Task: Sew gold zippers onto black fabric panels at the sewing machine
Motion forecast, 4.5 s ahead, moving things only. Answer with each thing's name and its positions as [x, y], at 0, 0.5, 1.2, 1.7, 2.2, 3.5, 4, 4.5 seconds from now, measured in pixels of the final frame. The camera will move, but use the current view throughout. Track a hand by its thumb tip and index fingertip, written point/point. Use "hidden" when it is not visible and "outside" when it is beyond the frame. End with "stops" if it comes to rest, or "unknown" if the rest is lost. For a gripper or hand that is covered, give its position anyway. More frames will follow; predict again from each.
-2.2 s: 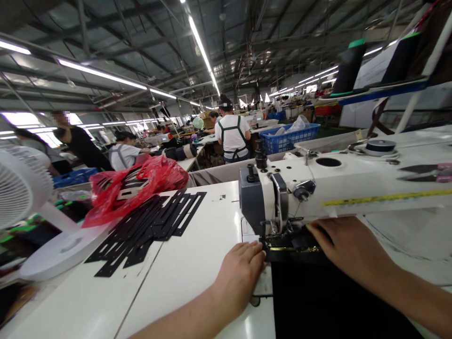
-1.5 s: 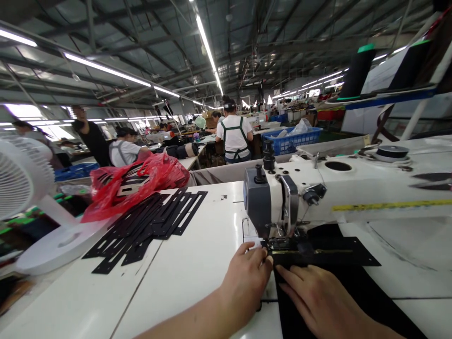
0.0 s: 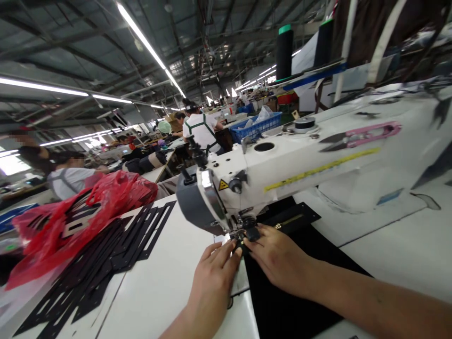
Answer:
black fabric panel with gold zipper and slotted trim: [297, 259] [294, 255] [280, 240] [283, 240] [283, 240] [285, 239] [266, 272] [267, 281]
left hand: [236, 258]/[244, 250] [234, 260]/[243, 251] [240, 251]/[243, 251] [240, 246]/[244, 247] [238, 245]/[242, 249] [240, 246]/[241, 248] [241, 288]/[240, 273] [251, 280]/[258, 271]
right hand: [253, 250]/[242, 246] [252, 255]/[242, 243] [254, 245]/[238, 245] [254, 243]/[236, 244] [255, 241]/[235, 241] [255, 238]/[244, 234] unknown

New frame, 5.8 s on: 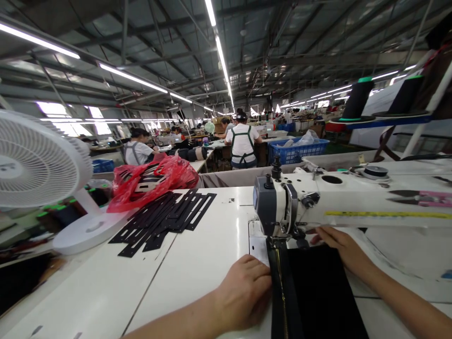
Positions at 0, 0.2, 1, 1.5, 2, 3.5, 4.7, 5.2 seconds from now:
black fabric panel with gold zipper and slotted trim: [311, 292] [308, 285] [320, 288] [311, 281] [311, 284] [316, 274] [308, 264] [309, 268]
left hand: [269, 291]/[273, 294] [273, 281]/[275, 280] [274, 278]/[277, 281] [273, 271]/[281, 266] [278, 272]/[283, 271] [279, 283]/[281, 281] [273, 260]/[276, 259] [282, 273]/[282, 268]
right hand: [314, 229]/[307, 237] [310, 240]/[305, 242] [314, 240]/[317, 243] [291, 267]/[278, 254] [291, 267]/[278, 252] [295, 296]/[281, 271] [285, 254]/[273, 248] [286, 248]/[284, 244]

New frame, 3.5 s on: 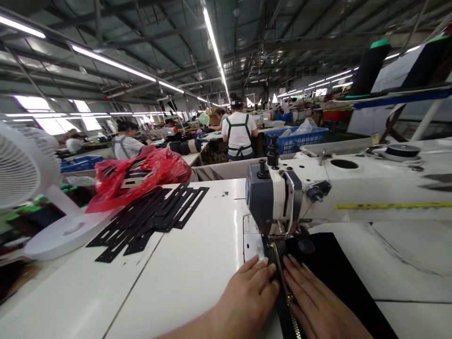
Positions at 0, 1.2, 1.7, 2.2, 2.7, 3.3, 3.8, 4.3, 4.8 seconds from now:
black fabric panel with gold zipper and slotted trim: [321, 278] [311, 265] [312, 269] [309, 268] [315, 267] [312, 264] [311, 253] [309, 250] [307, 245]
left hand: [278, 290]/[281, 286] [270, 260]/[275, 259] [282, 276]/[281, 270] [275, 283]/[283, 272] [282, 279]/[269, 262] [280, 284]/[280, 286] [276, 264]/[276, 271] [273, 270]/[275, 269] [272, 257]/[272, 257]
right hand: [297, 304]/[281, 273] [285, 254]/[271, 247] [285, 246]/[283, 241] [289, 248]/[290, 247] [286, 247]/[294, 261] [309, 301]/[282, 284] [297, 270]/[276, 262] [304, 275]/[279, 263] [299, 254]/[276, 250]

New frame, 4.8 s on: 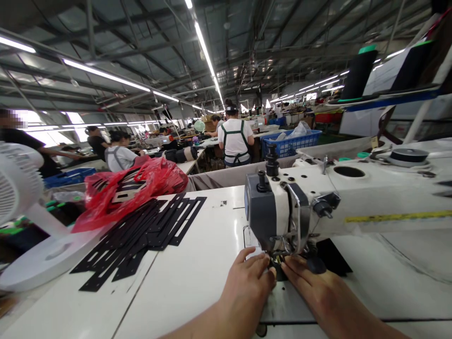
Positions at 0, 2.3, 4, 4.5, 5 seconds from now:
black fabric panel with gold zipper and slotted trim: [314, 259] [328, 296] [343, 307] [347, 301] [341, 313]
left hand: [277, 273]/[277, 273] [314, 325]/[316, 303] outside outside [273, 280]/[280, 274]

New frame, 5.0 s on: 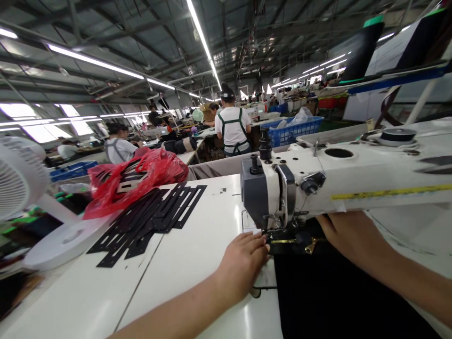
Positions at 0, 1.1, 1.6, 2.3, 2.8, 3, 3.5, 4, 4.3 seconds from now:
black fabric panel with gold zipper and slotted trim: [325, 278] [322, 263] [324, 258] [321, 253] [325, 251] [325, 250] [333, 264] outside outside
left hand: [268, 254]/[274, 250] [272, 253]/[273, 255] [273, 251]/[275, 253] [268, 245]/[272, 249] [268, 243]/[269, 248] [269, 246]/[271, 249] [260, 256]/[265, 245] outside/[277, 300] outside/[251, 313]
right hand: [314, 226]/[309, 227] [287, 251]/[272, 242] [287, 250]/[271, 242] [286, 245]/[271, 238] [286, 243]/[272, 238] [287, 245]/[272, 239] [284, 266]/[286, 234] outside/[382, 333] outside

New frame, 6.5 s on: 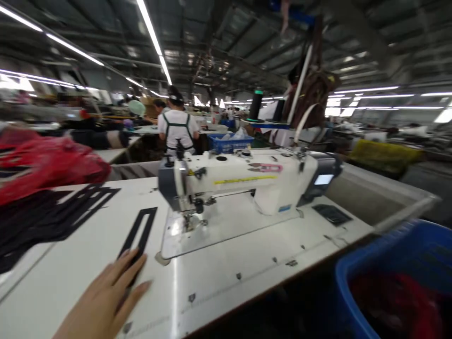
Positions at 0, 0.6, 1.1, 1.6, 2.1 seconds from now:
black fabric panel with gold zipper: hidden outside [239, 265] [238, 265] [227, 253]

